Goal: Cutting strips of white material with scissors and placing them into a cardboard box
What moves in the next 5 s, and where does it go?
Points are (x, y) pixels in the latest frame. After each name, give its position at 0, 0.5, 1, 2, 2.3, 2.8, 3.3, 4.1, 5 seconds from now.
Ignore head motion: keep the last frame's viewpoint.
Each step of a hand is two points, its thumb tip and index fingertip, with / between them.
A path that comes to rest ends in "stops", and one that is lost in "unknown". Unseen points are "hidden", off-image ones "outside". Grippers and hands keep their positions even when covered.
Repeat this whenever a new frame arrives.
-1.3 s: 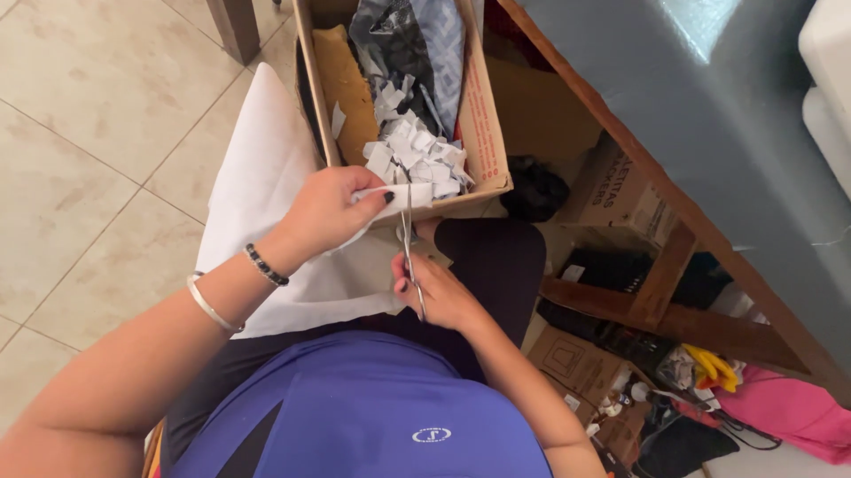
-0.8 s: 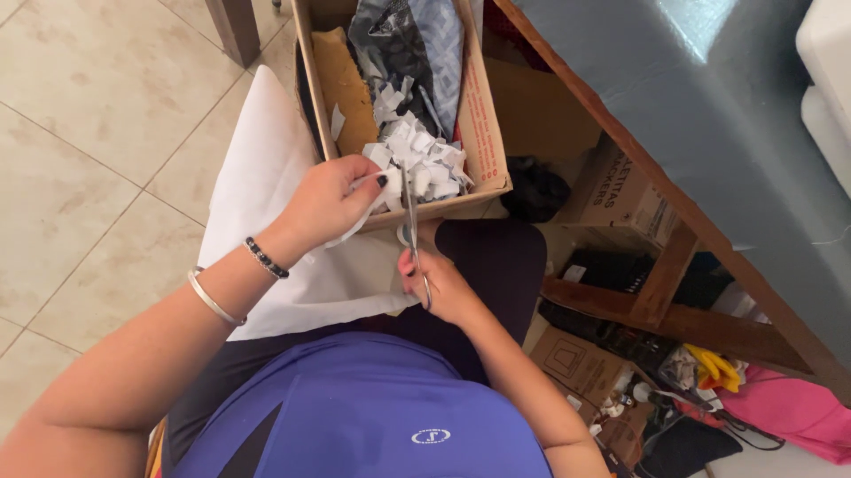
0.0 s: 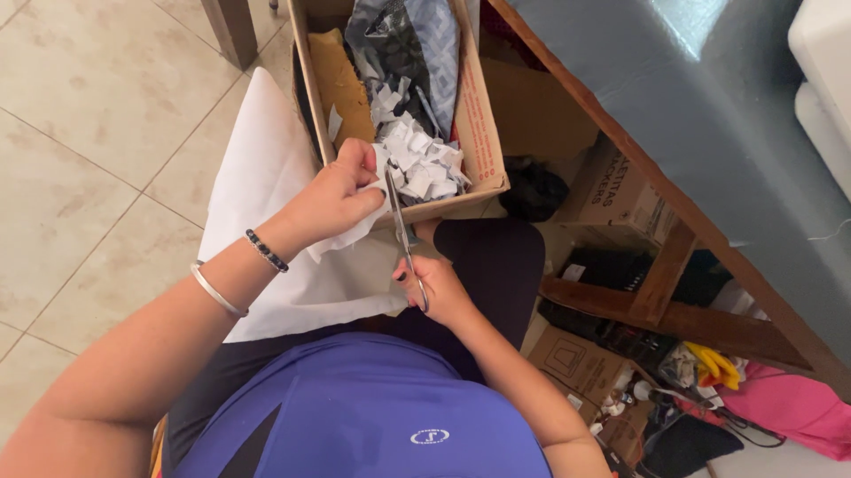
metal scissors: (404, 239) (453, 206) (343, 222) (351, 244) (409, 211) (415, 260) (420, 228) (420, 236) (483, 202)
white fabric strip: (370, 199) (387, 228) (302, 256) (307, 263) (348, 243) (394, 190) (391, 193) (397, 205) (393, 229)
left hand: (373, 197)/(372, 172) (388, 237)/(391, 202) (295, 267)/(296, 249) (292, 269)/(289, 257) (321, 249)/(326, 250) (379, 190)/(384, 187) (386, 190)/(387, 187) (396, 198)/(397, 200) (367, 225)/(391, 209)
right hand: (397, 272)/(399, 282) (404, 238)/(407, 233) (324, 260)/(327, 254) (337, 261)/(342, 260) (372, 238)/(378, 234) (403, 294)/(401, 284) (408, 263)/(409, 271) (407, 266)/(404, 267) (430, 223)/(427, 219)

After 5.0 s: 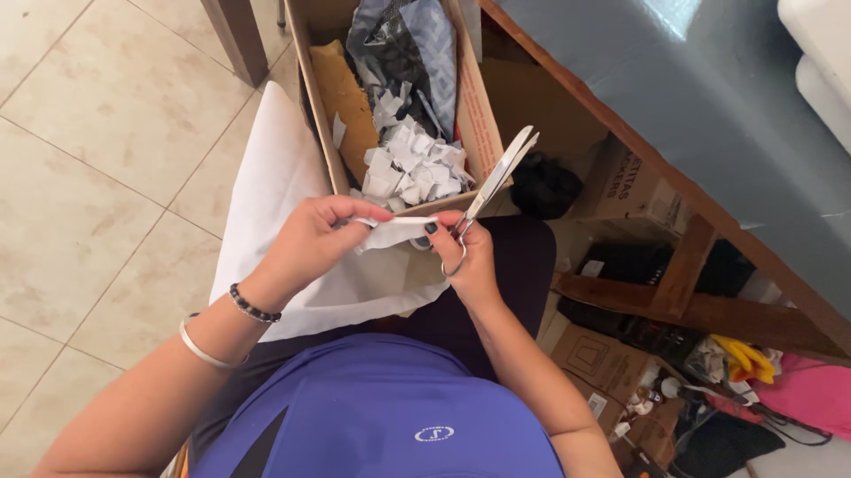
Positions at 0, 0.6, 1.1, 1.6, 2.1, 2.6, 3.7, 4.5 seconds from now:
metal scissors: (483, 199) (458, 203) (432, 257) (416, 226) (405, 238) (413, 234) (403, 239) (497, 218)
white fabric strip: (394, 230) (394, 239) (384, 199) (385, 198) (390, 215) (375, 195) (395, 207) hidden
left hand: (367, 227)/(389, 210) (388, 246)/(394, 224) (367, 207)/(374, 200) (377, 197)/(384, 189) (389, 212)/(386, 202) (375, 189)/(375, 173) (387, 221)/(387, 196) (383, 114)/(389, 118)
right hand: (431, 222)/(428, 219) (410, 243)/(414, 234) (421, 265)/(413, 272) (406, 260)/(406, 268) (394, 269)/(399, 274) (401, 267)/(402, 277) (391, 269)/(394, 278) (484, 242)/(451, 247)

